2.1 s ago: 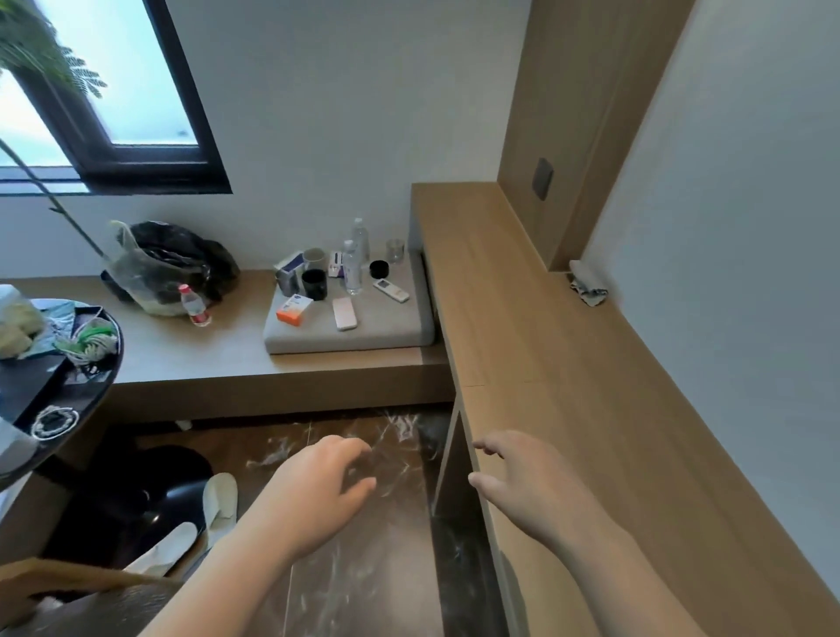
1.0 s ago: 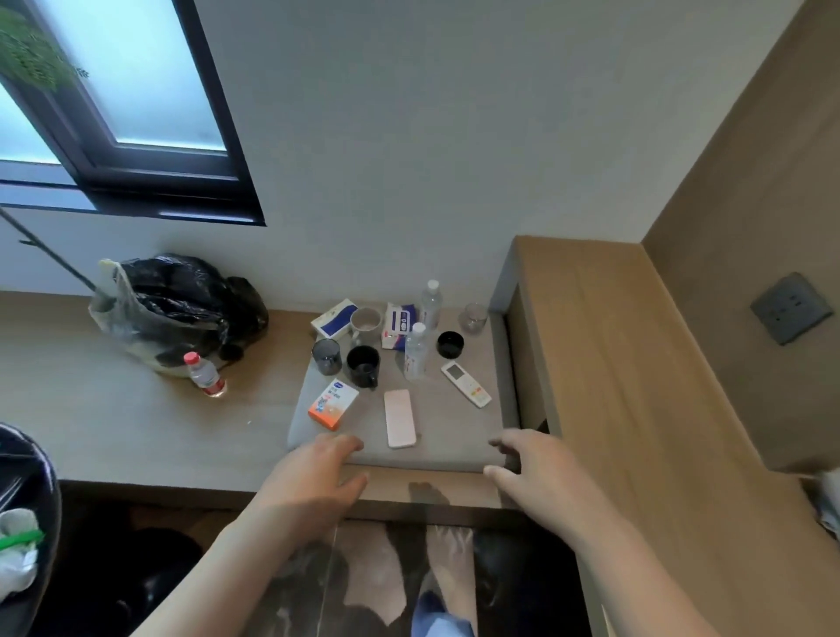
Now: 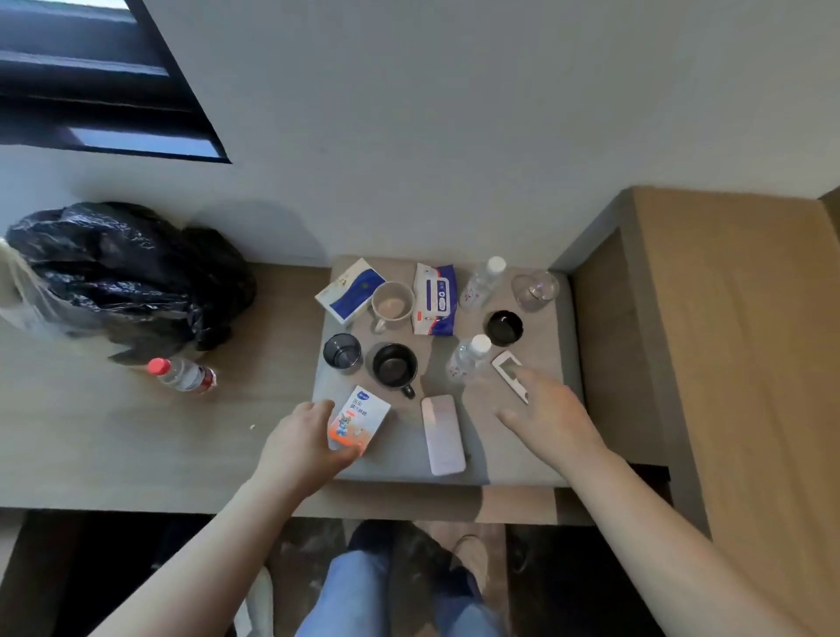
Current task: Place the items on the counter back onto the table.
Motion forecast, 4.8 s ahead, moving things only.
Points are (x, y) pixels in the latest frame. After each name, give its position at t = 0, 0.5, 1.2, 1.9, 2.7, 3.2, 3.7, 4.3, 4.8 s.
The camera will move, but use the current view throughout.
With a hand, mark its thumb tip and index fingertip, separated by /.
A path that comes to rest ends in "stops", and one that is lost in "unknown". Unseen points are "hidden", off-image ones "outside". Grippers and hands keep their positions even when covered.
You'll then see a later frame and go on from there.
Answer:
orange and white box: (358, 420) (358, 420) (369, 416) (434, 416) hidden hidden hidden hidden hidden
clear water bottle with white cap: (466, 360) (466, 360) (465, 370) (552, 417) hidden hidden hidden hidden hidden
left hand: (359, 444)/(331, 414) (362, 426)/(337, 412) (372, 429)/(354, 412) (458, 435)/(428, 400) unknown
right hand: (500, 404)/(502, 376) (462, 356)/(469, 339) (465, 369)/(464, 354) (581, 419)/(599, 392) unknown

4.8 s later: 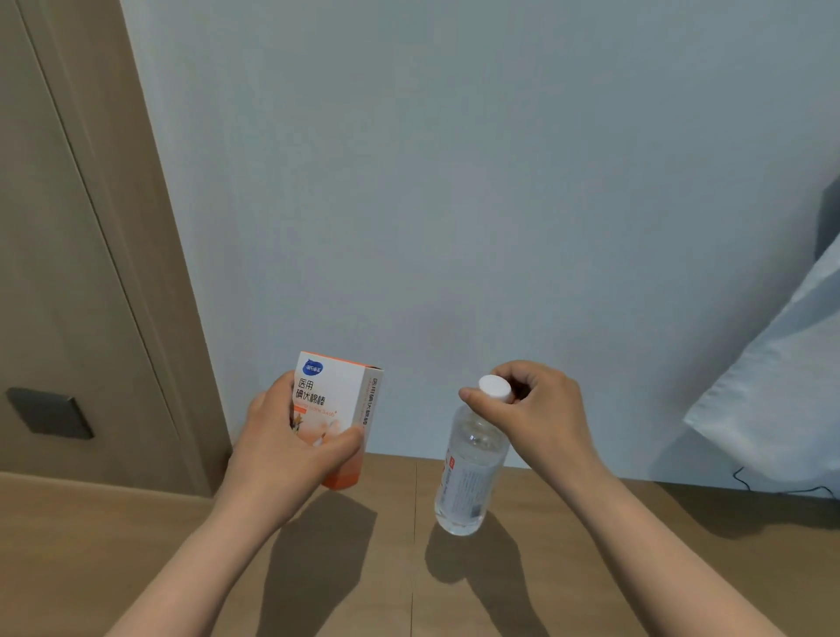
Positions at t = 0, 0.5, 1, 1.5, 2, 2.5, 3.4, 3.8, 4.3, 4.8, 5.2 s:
orange and white box: (333, 416) (329, 399) (347, 382) (353, 381) (357, 379) (403, 403) outside outside outside outside outside
clear water bottle with white cap: (472, 460) (451, 442) (438, 443) (438, 440) (443, 438) stops
left hand: (357, 434)/(334, 395) (346, 417)/(325, 386) (363, 400)/(339, 373) (367, 396)/(343, 373) (371, 397)/(351, 370) (417, 424)/(398, 392) outside outside outside outside outside
right hand: (464, 390)/(488, 400) (437, 395)/(451, 397) (445, 405)/(440, 390) (448, 403)/(434, 390) (450, 403)/(439, 382) (518, 439)/(510, 405) outside outside outside outside outside

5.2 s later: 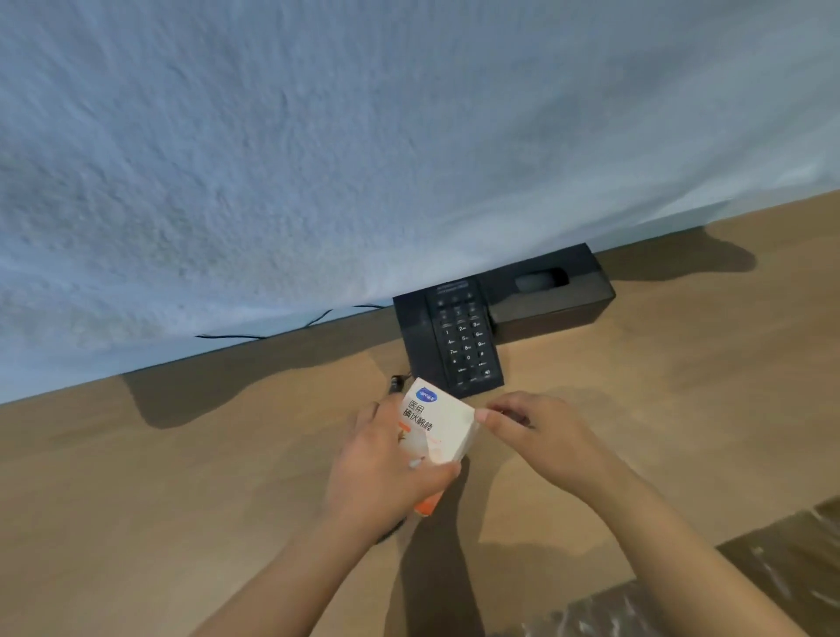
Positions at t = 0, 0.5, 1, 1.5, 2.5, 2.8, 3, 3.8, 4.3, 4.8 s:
orange and white box: (434, 439) (539, 393) (627, 380) (632, 368) (633, 281) (636, 284) (636, 284) hidden hidden hidden
left hand: (457, 460)/(412, 392) (560, 420)/(503, 360) (567, 375)/(540, 340) (551, 377)/(535, 349) (529, 361)/(511, 337) (525, 374)/(509, 348) (507, 399)/(486, 373) outside outside unknown
right hand: (475, 409)/(479, 416) (557, 367)/(554, 380) (631, 337)/(627, 348) (616, 423)/(605, 382) (636, 313)/(619, 299) (636, 354)/(623, 332) (622, 376)/(604, 354) outside outside outside

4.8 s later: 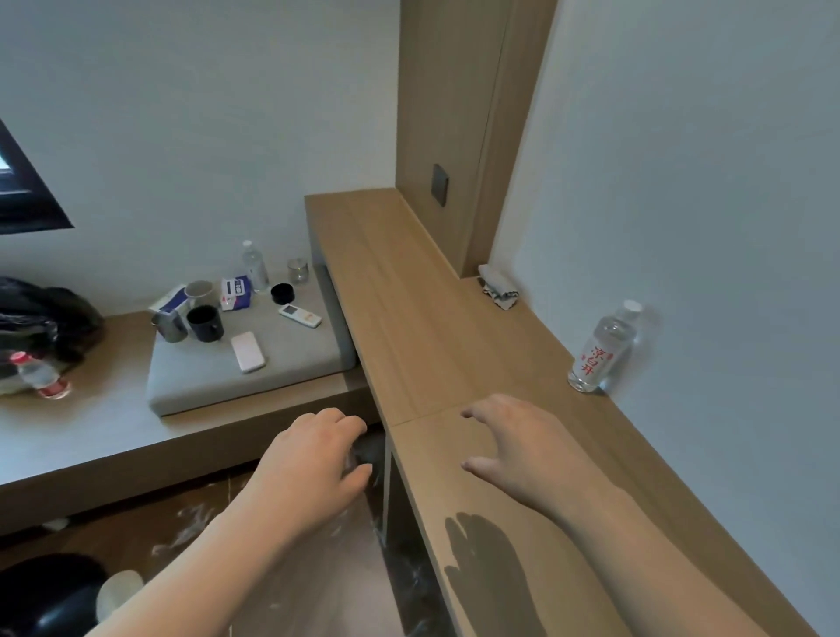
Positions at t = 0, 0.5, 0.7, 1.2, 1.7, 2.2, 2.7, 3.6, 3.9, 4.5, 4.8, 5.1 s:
pink power bank: (247, 351) (247, 351) (247, 351) (247, 351) (247, 351) (247, 351) (248, 349) (241, 346) (228, 305) (256, 231) (306, 247) (371, 319)
white remote control: (299, 315) (299, 315) (299, 315) (299, 315) (299, 315) (299, 315) (296, 313) (299, 314) (286, 283) (321, 238) (360, 266) (437, 379)
left hand: (380, 451)/(378, 410) (259, 324)/(264, 304) (217, 304)/(223, 288) (199, 254)/(198, 244) (207, 251)/(204, 251) (224, 292)/(219, 294) (254, 337)/(231, 337) (253, 336)/(230, 336) (236, 298)/(219, 293) (254, 225)/(259, 214) (295, 241)/(313, 229) (354, 319)/(390, 292)
right hand: (455, 455)/(455, 401) (311, 321)/(320, 292) (266, 293)/(275, 269) (253, 240)/(255, 228) (260, 236)/(262, 229) (271, 283)/(278, 274) (295, 315)/(301, 302) (291, 318)/(301, 311) (271, 286)/(287, 278) (291, 239)/(319, 232) (323, 267)/(349, 262) (387, 378)/(422, 381)

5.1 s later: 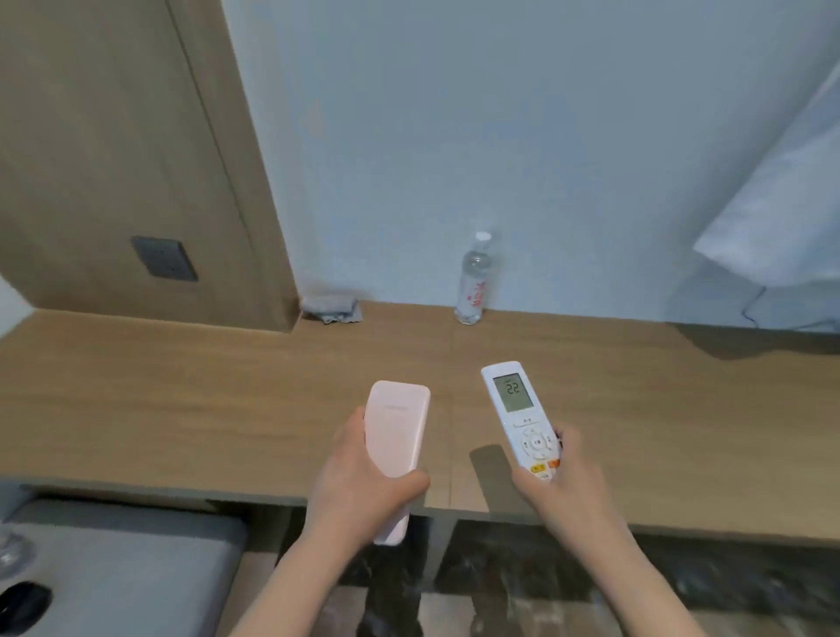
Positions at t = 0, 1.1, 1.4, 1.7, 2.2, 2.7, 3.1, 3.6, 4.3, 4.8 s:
pink power bank: (395, 453) (770, 447) (836, 472) outside outside outside outside outside outside outside
white remote control: (522, 419) outside outside outside outside outside outside outside outside outside
left hand: (422, 472)/(387, 408) outside/(804, 411) outside outside outside outside outside outside outside outside
right hand: (516, 470)/(537, 433) outside outside outside outside outside outside outside outside outside

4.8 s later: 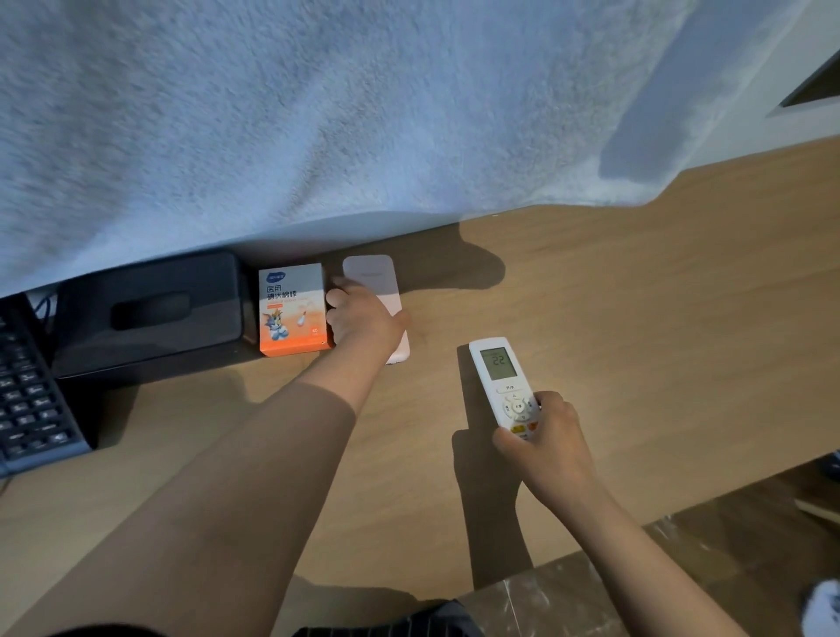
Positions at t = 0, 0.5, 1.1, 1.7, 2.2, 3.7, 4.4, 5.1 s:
white remote control: (505, 387) (467, 345) (429, 290) (426, 361) hidden hidden hidden hidden
left hand: (404, 310)/(329, 276) (396, 354)/(363, 319) (329, 386)/(321, 375) (294, 506)/(273, 463) unknown
right hand: (500, 430)/(524, 399) (460, 378)/(488, 354) (421, 318)/(456, 292) (422, 460)/(408, 400) unknown

